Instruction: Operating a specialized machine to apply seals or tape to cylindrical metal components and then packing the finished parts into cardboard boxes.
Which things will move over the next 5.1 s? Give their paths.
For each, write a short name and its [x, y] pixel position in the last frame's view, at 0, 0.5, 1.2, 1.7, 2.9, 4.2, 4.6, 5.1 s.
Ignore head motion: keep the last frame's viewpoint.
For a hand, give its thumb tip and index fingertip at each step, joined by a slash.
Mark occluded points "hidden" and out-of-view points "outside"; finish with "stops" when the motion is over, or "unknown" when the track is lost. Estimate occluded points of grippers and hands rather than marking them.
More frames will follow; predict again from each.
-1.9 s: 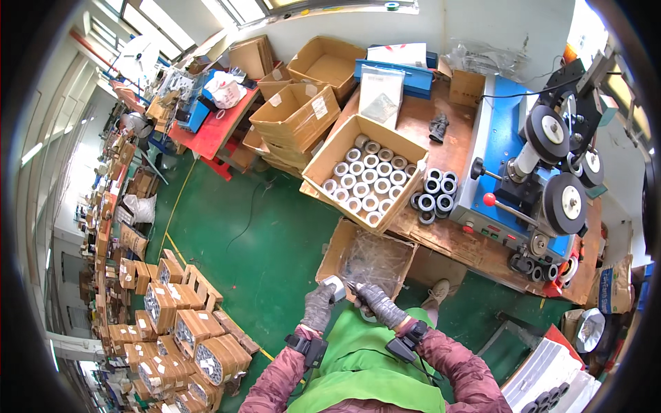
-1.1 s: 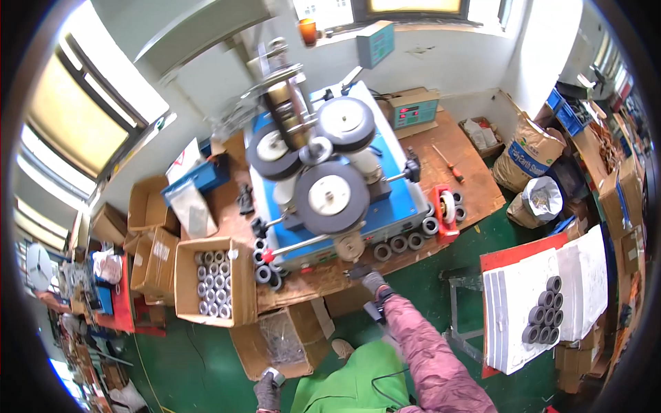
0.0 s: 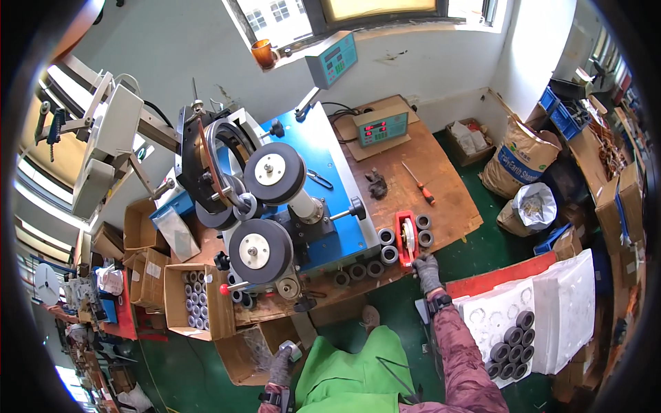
tape-wrapped metal ring: [290, 351] [287, 345] [294, 346] [277, 347] [241, 398] [309, 332] [304, 338] [311, 337]
left hand: [287, 349]/[289, 344] [285, 344]/[287, 340] [291, 344]/[292, 339] [282, 351]/[283, 343] [244, 403]/[236, 392] [316, 344]/[308, 333] [311, 348]/[304, 340] [316, 347]/[309, 339]
right hand: [412, 261]/[415, 260] [412, 268]/[411, 276] [410, 273]/[409, 276] [316, 338]/[319, 333] [239, 406]/[234, 399] [381, 290]/[382, 286] [411, 257]/[418, 249] [414, 268]/[424, 263]

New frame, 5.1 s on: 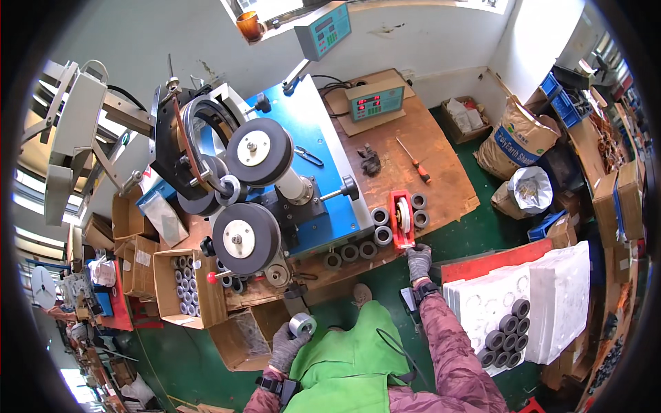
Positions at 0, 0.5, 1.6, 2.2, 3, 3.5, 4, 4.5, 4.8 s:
tape-wrapped metal ring: [303, 325] [302, 323] [317, 316] [302, 324] [185, 305] [182, 277] [177, 289] stops
left hand: [308, 334]/[301, 326] [308, 332]/[301, 324] [318, 326]/[313, 309] [311, 337]/[303, 319] [192, 306]/[193, 307] [195, 285]/[193, 284] [163, 296]/[158, 293] [182, 314]/[184, 321] [180, 322]/[180, 325]
right hand: [406, 249]/[417, 244] [406, 247]/[418, 243] [338, 311]/[336, 295] [318, 318]/[312, 297] [312, 326]/[310, 313] [310, 330]/[317, 320] [267, 325]/[271, 312] [216, 289]/[221, 277] [214, 276]/[223, 262]

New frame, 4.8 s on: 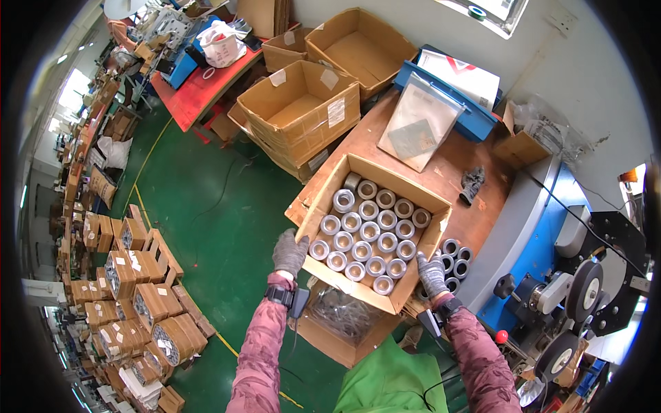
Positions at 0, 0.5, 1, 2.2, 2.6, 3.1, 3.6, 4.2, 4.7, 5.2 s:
left hand: [306, 237]/[295, 235] [336, 235]/[328, 219] [343, 229]/[340, 222] [342, 215]/[340, 205] [352, 212]/[353, 203] [388, 311]/[390, 303] [435, 385]/[435, 378] outside outside/[455, 412] outside
right hand: [419, 255]/[432, 248] [421, 252]/[430, 251] [420, 251]/[430, 253] [418, 253]/[428, 254] [412, 261]/[409, 259] [404, 327]/[405, 320] outside outside outside outside

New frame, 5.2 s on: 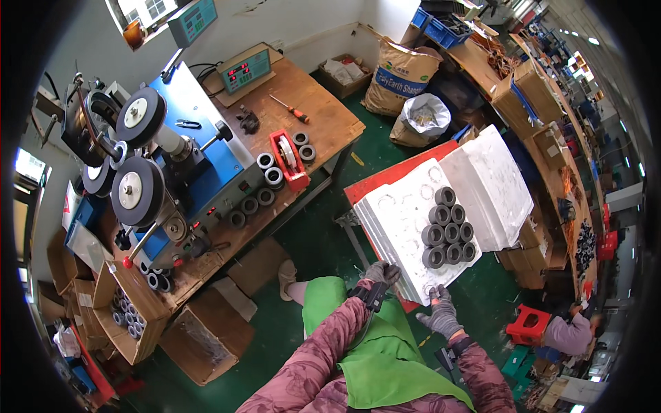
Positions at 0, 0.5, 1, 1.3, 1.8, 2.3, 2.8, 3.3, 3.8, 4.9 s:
left hand: [384, 261]/[390, 263] [389, 257]/[389, 259] [385, 267]/[386, 267] [381, 256]/[382, 256] [376, 242]/[375, 239] [380, 243]/[379, 237] [382, 241]/[380, 239] [381, 242]/[381, 243] [381, 243]/[378, 240] [378, 270]/[376, 268]

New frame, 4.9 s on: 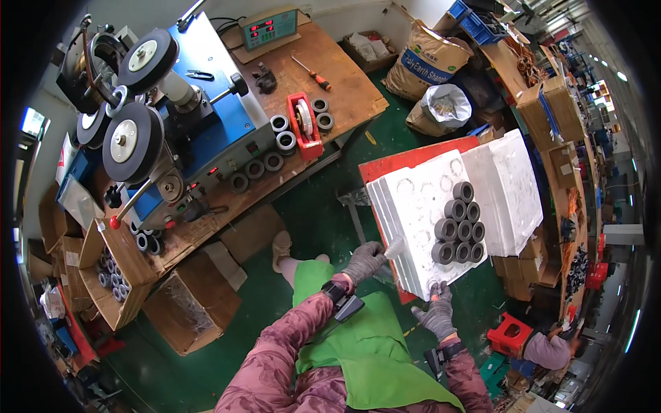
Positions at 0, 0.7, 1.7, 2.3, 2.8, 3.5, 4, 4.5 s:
white paper label: [395, 248] [226, 275] [151, 300] [156, 310] [154, 314] [144, 311] [123, 311] [123, 311]
left hand: [383, 257]/[380, 254] [224, 294]/[225, 290] [145, 300]/[148, 301] [152, 309]/[156, 307] [145, 310]/[153, 312] [138, 300]/[150, 303] [132, 319]/[125, 314] [126, 304]/[130, 309]
right hand: [414, 312]/[437, 283] [425, 293]/[438, 274] [333, 267]/[333, 252] [318, 273]/[324, 265] [335, 274]/[346, 271] [340, 260]/[351, 259] [326, 263]/[337, 263] [321, 270]/[331, 272]

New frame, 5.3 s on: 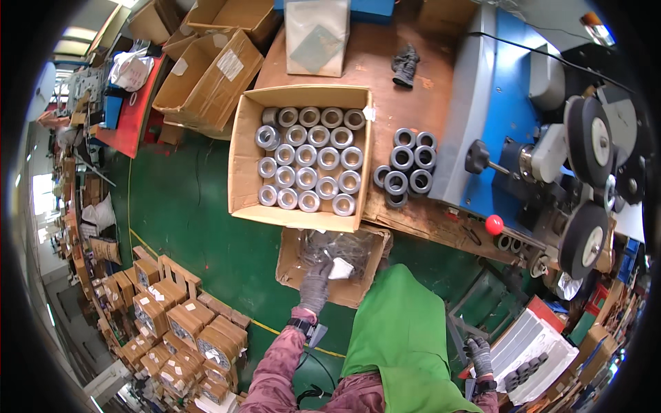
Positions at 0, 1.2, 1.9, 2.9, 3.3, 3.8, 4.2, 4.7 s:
left hand: [323, 276]/[331, 260] [390, 218]/[388, 212] [362, 204]/[341, 196] [385, 221]/[389, 216] [443, 197]/[443, 202] [432, 191]/[435, 197] [438, 193]/[440, 198] [453, 218]/[442, 195]
right hand: [468, 341]/[468, 338] [512, 306]/[511, 302] [502, 296]/[501, 293] [501, 297]/[502, 291] [514, 314]/[514, 310] [499, 315]/[498, 314] [498, 318]/[497, 316] [563, 286]/[564, 277]

